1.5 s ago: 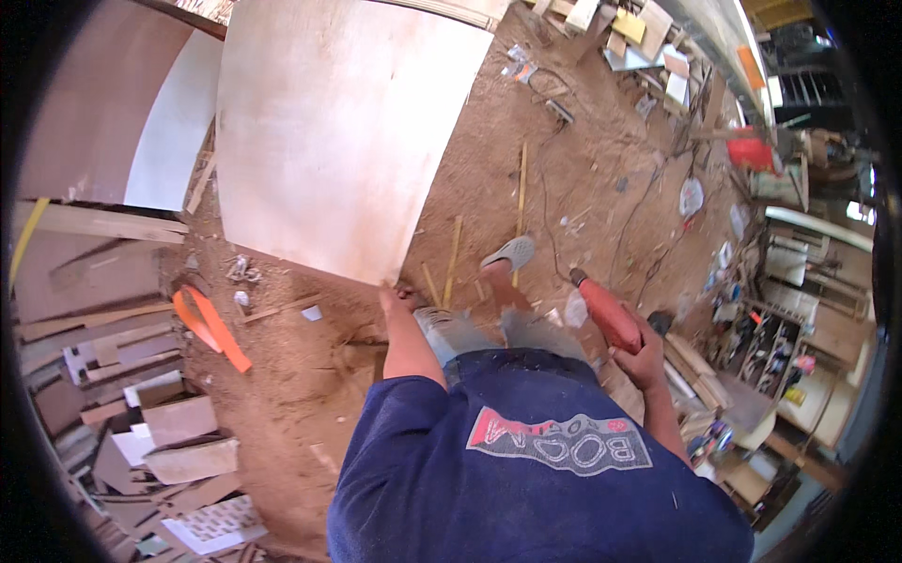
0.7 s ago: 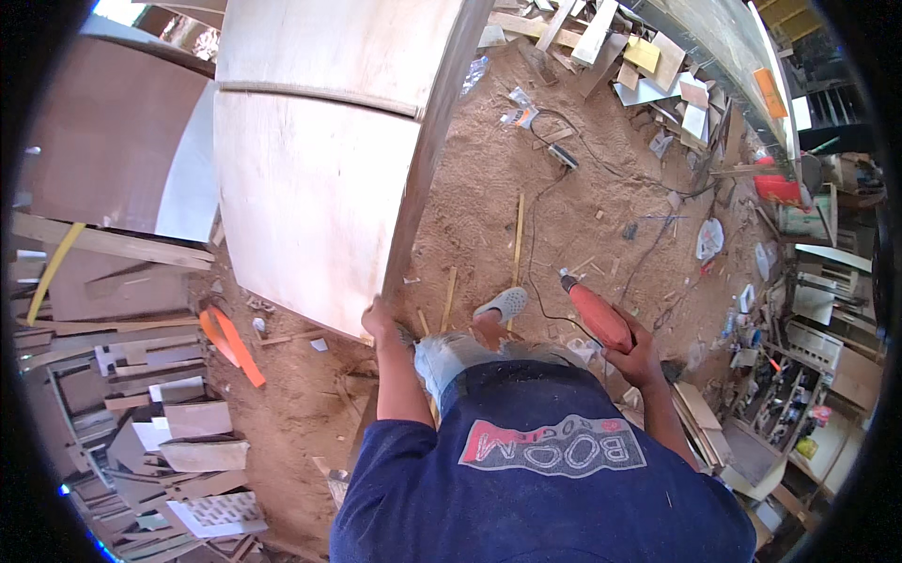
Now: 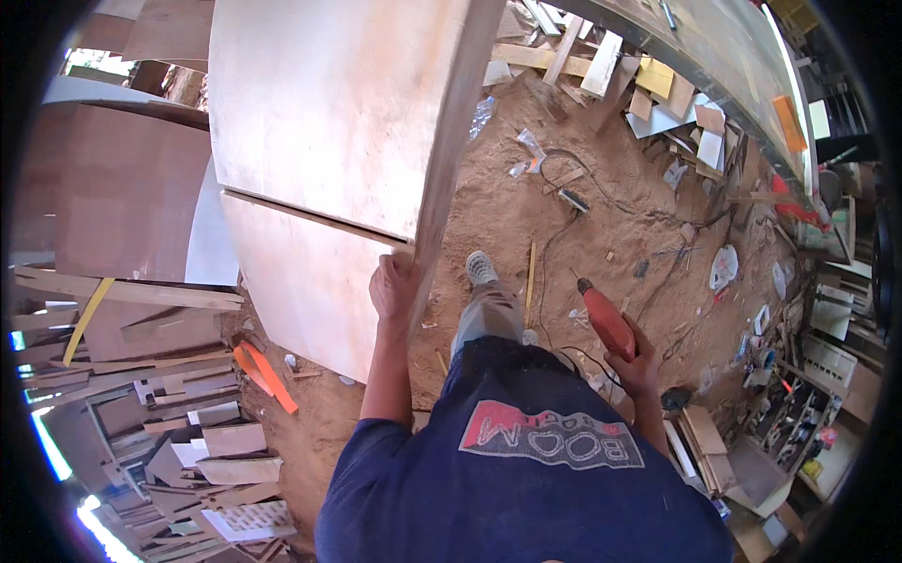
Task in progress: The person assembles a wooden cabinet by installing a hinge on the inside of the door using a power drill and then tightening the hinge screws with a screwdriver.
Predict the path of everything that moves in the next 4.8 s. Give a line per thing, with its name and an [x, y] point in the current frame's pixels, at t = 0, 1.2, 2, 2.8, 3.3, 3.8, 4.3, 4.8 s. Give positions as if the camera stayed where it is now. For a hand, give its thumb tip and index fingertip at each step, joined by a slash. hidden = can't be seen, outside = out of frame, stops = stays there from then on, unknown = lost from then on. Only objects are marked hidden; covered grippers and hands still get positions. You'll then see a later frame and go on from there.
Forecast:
red corded power drill: [607, 321] [724, 133] [719, 118] [611, 192] [555, 210] [546, 210] [532, 212] [505, 235]
small hinged cabinet door: [313, 281] [410, 208] [410, 208] [307, 287] [321, 282] [319, 286] [315, 296] [262, 339]
left hand: [416, 262]/[398, 266] [573, 87]/[575, 75] [583, 96]/[570, 68] [405, 284]/[419, 280] [387, 316]/[400, 316] [388, 331]/[400, 331] [383, 349]/[399, 350] [291, 432]/[297, 421]
right hand: [609, 355]/[626, 316] [754, 181]/[726, 129] [766, 158]/[714, 113] [670, 246]/[634, 200] [615, 268]/[577, 194] [609, 262]/[577, 201] [594, 265]/[554, 200] [566, 285]/[522, 211]

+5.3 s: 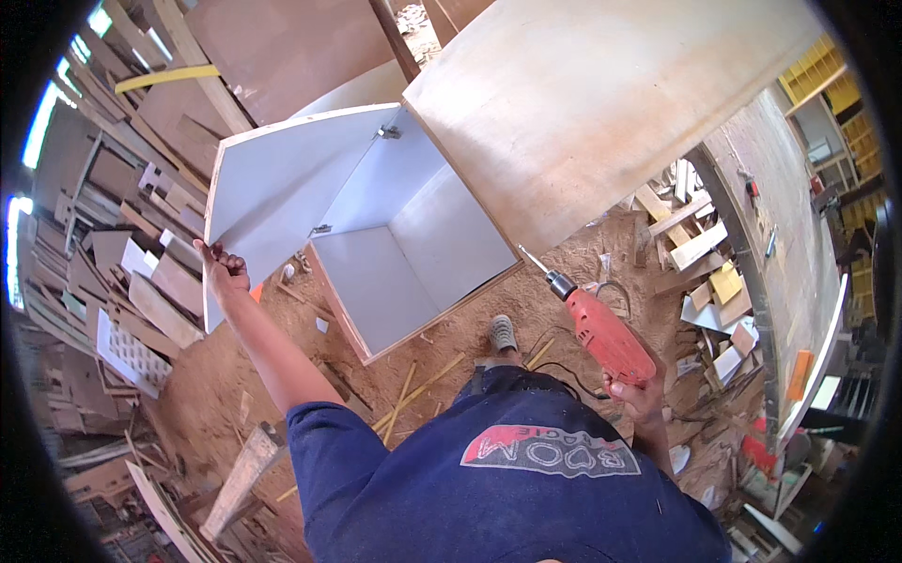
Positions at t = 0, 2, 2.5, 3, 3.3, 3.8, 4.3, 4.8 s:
red corded power drill: [606, 334] [346, 419] [325, 401] [330, 367] [356, 310] [361, 282] [296, 297] [289, 305]
small hinged cabinet door: [285, 190] [272, 151] [263, 151] stops
left hand: [195, 240]/[218, 246] [198, 140]/[194, 135] [278, 298]/[288, 295] [309, 292]/[320, 294] [320, 276]/[331, 277] [335, 275]/[345, 267] [298, 260]/[308, 257] [301, 240]/[311, 235]
right hand: [616, 388]/[624, 330] [329, 453]/[359, 429] [312, 436]/[343, 411] [323, 406]/[350, 371] [355, 352]/[377, 307] [355, 324]/[380, 279] [289, 333]/[313, 295] [282, 343]/[305, 305]

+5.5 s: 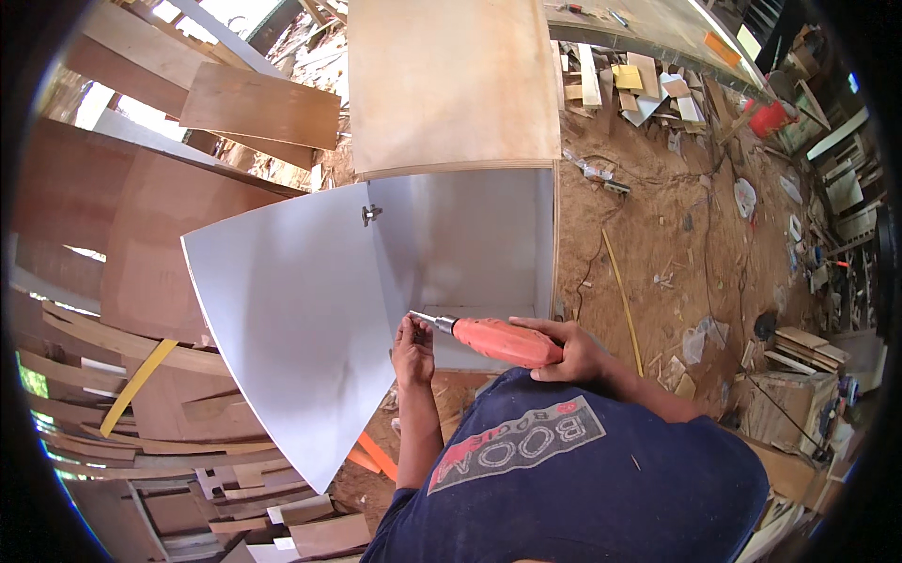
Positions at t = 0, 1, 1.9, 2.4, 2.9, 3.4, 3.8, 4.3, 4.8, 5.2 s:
red corded power drill: [505, 341] [496, 342] [504, 316] [514, 286] [497, 276] [464, 233] [452, 227] stops
handful of small metal screws: hidden [408, 332] [392, 335] [400, 331] [408, 302] [397, 245] [384, 243] stops
left hand: [403, 320]/[410, 315] [389, 323]/[404, 325] [366, 328]/[382, 323] [374, 315]/[379, 297] [386, 284]/[391, 278] [384, 228]/[387, 228] [373, 226]/[376, 224] stops
right hand: [537, 374]/[516, 320] [534, 372]/[507, 321] [546, 338]/[511, 307] [558, 293]/[518, 288] [529, 286]/[503, 282] [483, 235]/[468, 241] [469, 233]/[460, 234] [466, 232]/[457, 233] [465, 238]/[459, 236] [466, 241]/[460, 237]

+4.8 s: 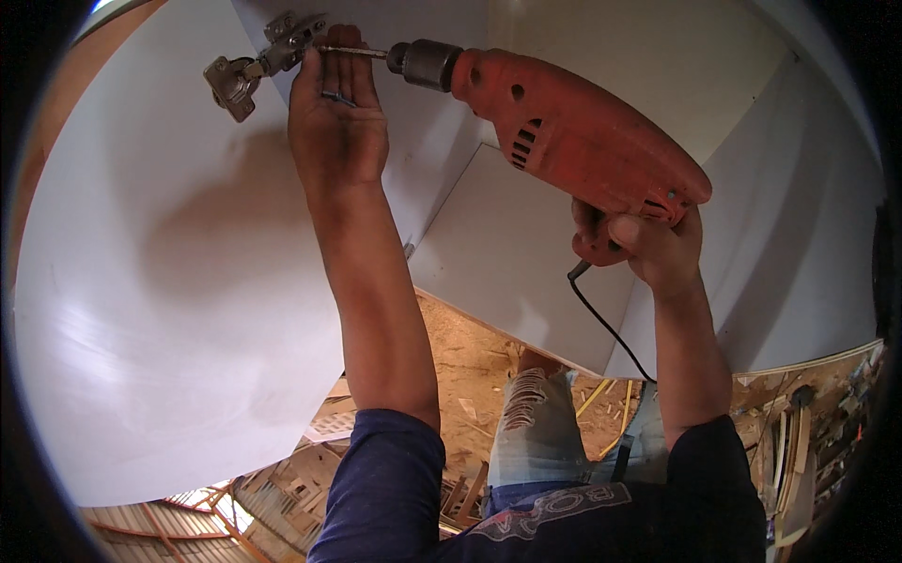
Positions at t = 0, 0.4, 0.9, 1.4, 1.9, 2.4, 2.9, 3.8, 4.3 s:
red corded power drill: [581, 135] [579, 140] [589, 146] [586, 151] [585, 150] [575, 149] [547, 155] [616, 344] [580, 404]
handful of small metal screws: [337, 97] [340, 96] [348, 95] [353, 101] [357, 105] [378, 124] [400, 171] [423, 280] [396, 342]
left hand: [304, 58]/[322, 40] [296, 54]/[322, 35] [304, 50]/[326, 31] [310, 59]/[327, 34] [305, 62]/[330, 36] [330, 80]/[357, 51] [353, 127]/[380, 104] [389, 255]/[399, 236] [364, 321]/[379, 302]
right hand: [608, 219]/[591, 169] [605, 218]/[592, 168] [604, 230]/[595, 174] [612, 243]/[593, 173] [614, 242]/[597, 178] [589, 234]/[590, 170] [570, 248]/[571, 131] [637, 422]/[614, 349] [598, 464]/[579, 399]

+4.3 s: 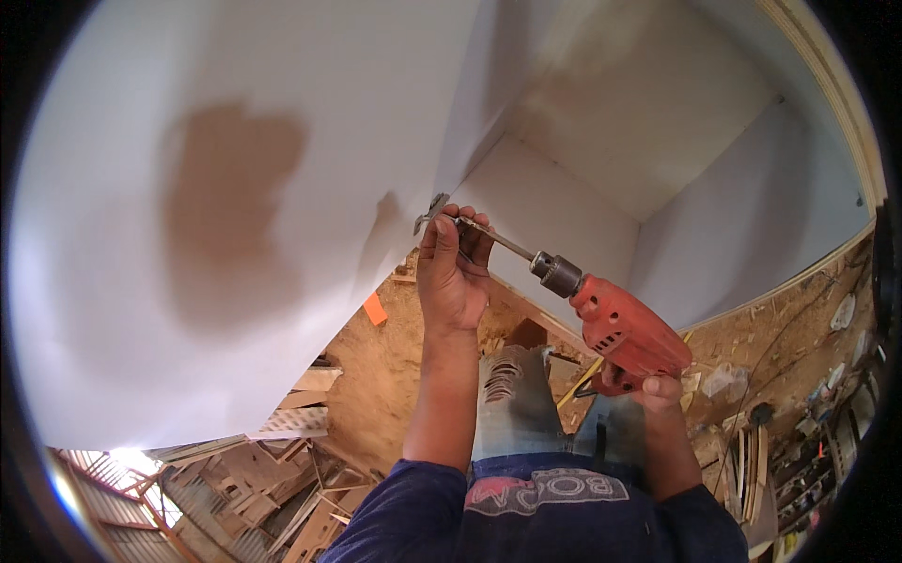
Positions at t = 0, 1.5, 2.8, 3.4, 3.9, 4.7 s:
red corded power drill: [626, 331] [515, 288] [505, 290] [504, 288] stops
handful of small metal screws: [464, 253] [432, 246] stops
left hand: [436, 225]/[453, 210] [418, 225]/[426, 218] stops
right hand: [650, 386]/[621, 331] [537, 301]/[513, 302] [522, 307]/[501, 302] [521, 307]/[500, 304] [519, 305]/[499, 301] [516, 301]/[501, 297]

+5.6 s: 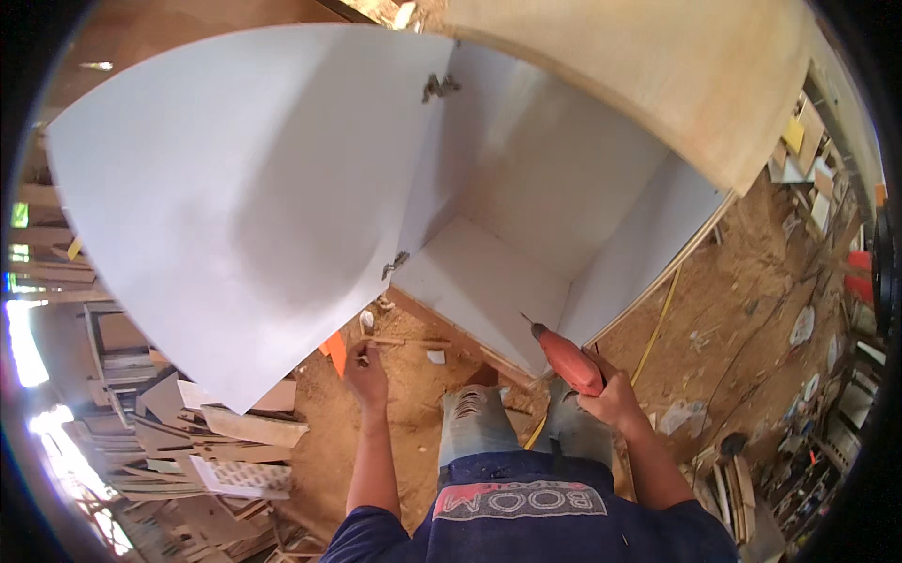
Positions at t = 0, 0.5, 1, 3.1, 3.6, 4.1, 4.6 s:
red corded power drill: [569, 362] [630, 384] [622, 379] [740, 430] [829, 311] hidden hidden
small hinged cabinet door: [261, 190] [276, 182] [300, 230] [583, 233] [588, 204] [606, 200] [606, 200]
left hand: [371, 344]/[369, 344] [167, 313]/[157, 313] [225, 386]/[224, 396] [651, 285]/[617, 252] [638, 271]/[599, 250] [703, 189]/[690, 197] [753, 207]/[741, 218]
right hand: [581, 392]/[586, 349] [637, 410]/[643, 372] [629, 409]/[638, 371] [738, 451]/[747, 431] [829, 335]/[833, 315] unknown

